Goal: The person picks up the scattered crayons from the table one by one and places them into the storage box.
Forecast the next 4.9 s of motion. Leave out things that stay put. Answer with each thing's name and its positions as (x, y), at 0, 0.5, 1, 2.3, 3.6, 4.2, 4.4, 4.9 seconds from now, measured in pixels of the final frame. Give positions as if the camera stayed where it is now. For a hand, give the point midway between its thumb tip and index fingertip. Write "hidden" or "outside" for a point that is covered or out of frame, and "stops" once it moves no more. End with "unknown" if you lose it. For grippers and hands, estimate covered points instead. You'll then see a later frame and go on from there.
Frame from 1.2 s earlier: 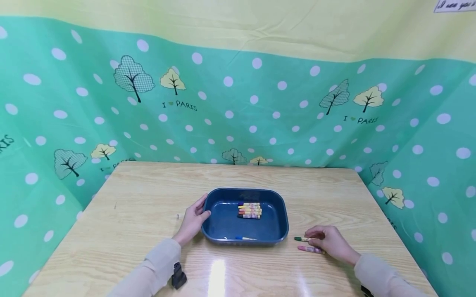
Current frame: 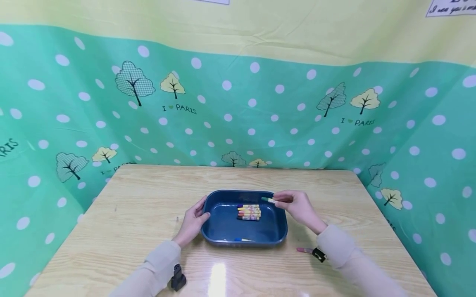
green crayon: (271, 200) (253, 207) (249, 216) (250, 224) stops
pink crayon: (307, 251) (307, 251) (307, 251) (307, 251) (305, 237) (289, 211) (276, 207) (251, 210)
right hand: (272, 202) (253, 209) (247, 216) (296, 224) (305, 240) (289, 213) (276, 209) (251, 212)

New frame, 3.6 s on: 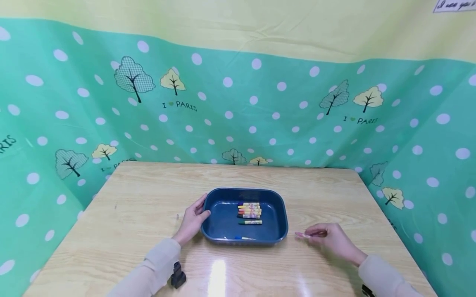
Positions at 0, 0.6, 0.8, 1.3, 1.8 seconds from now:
pink crayon: (306, 236) (290, 210) (276, 207) (252, 209) (256, 220)
right hand: (305, 239) (290, 212) (276, 208) (252, 211) (250, 207)

